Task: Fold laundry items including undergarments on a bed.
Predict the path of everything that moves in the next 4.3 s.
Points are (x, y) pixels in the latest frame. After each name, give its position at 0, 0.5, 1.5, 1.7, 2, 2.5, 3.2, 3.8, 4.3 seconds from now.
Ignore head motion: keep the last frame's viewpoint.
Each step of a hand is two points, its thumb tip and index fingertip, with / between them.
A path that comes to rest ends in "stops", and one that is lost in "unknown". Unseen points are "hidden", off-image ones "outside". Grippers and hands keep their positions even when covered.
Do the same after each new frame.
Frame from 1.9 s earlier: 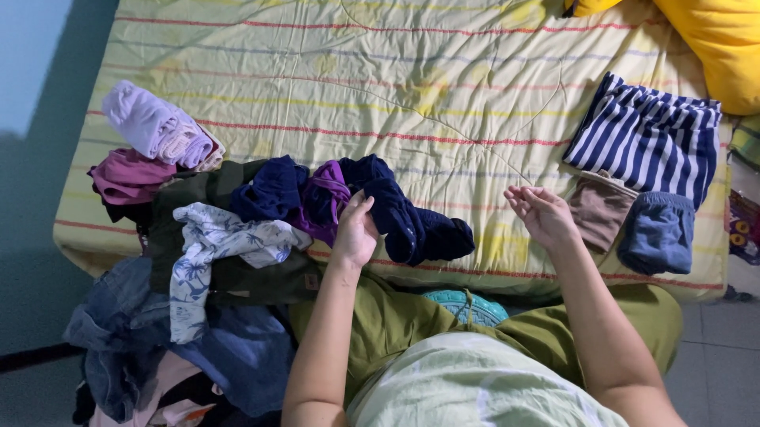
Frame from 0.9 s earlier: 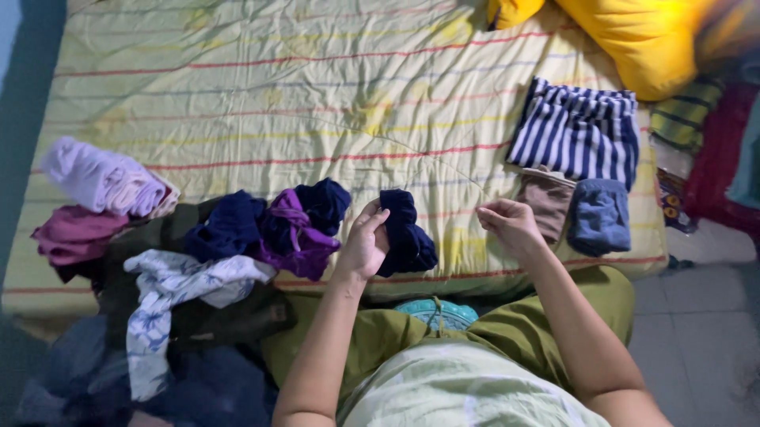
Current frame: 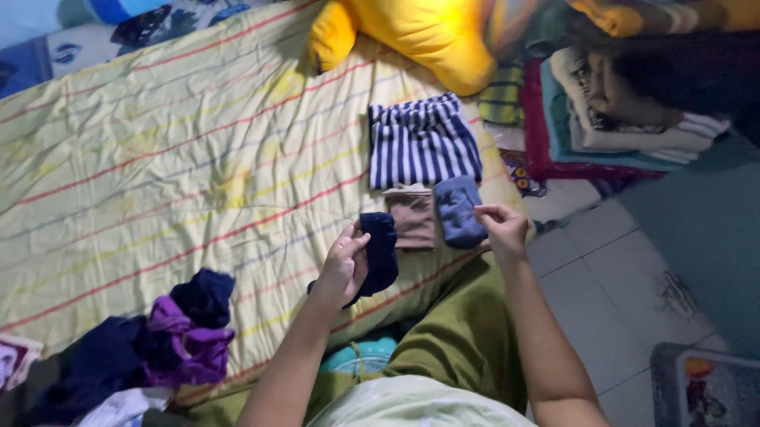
navy blue briefs: (378, 257) (400, 265) (350, 299) (320, 312) (290, 305) (288, 305) (255, 303) (246, 296) (251, 267)
left hand: (367, 235)/(374, 217) (399, 232)/(405, 218) (357, 284)/(368, 265) (314, 284)/(319, 271) (237, 307)/(240, 293) (229, 304)/(225, 338) (203, 279)/(155, 285) (109, 294)/(97, 294) (131, 303)/(136, 288)
right hand: (479, 210)/(476, 206) (545, 211)/(549, 201) (366, 255)/(355, 243) (336, 269)/(323, 268) (315, 270)/(315, 264) (325, 234)/(333, 237) (314, 319)/(302, 322) (321, 286)/(319, 262) (347, 216)/(334, 215)

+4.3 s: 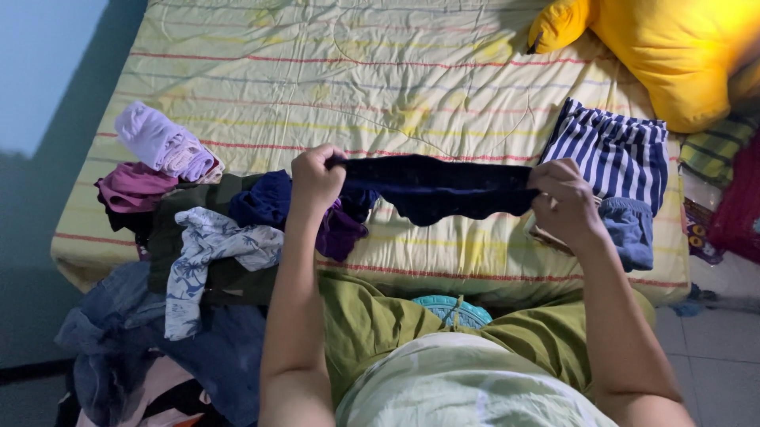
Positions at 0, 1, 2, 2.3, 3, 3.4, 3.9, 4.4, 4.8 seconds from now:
navy blue briefs: (436, 189) (449, 217) (443, 209) stops
left hand: (336, 164)/(344, 155) (381, 185)/(375, 194) (421, 284)/(426, 267) (412, 273)/(412, 266) (395, 253)/(396, 248) stops
right hand: (541, 192)/(530, 185) (515, 179)/(516, 166) (456, 275)/(459, 262) (461, 273)/(460, 258) (423, 250)/(420, 242) (414, 253)/(413, 250) (406, 249)/(405, 241) (428, 214)/(428, 210) (423, 223)/(422, 216)

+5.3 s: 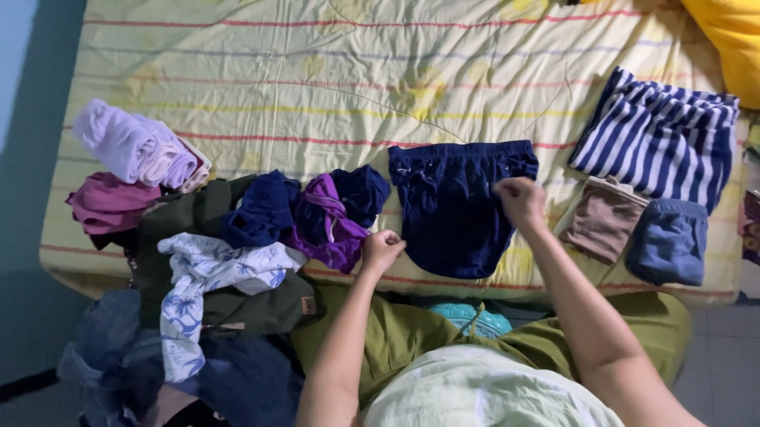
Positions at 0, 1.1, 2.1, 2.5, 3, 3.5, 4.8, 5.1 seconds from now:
right hand: (498, 187)/(500, 182) (506, 191)/(506, 188) (476, 194)/(475, 196) (484, 182)/(492, 177) (447, 211)/(445, 205) (452, 225)/(450, 222) (515, 165)/(517, 160) (501, 170)/(500, 169)

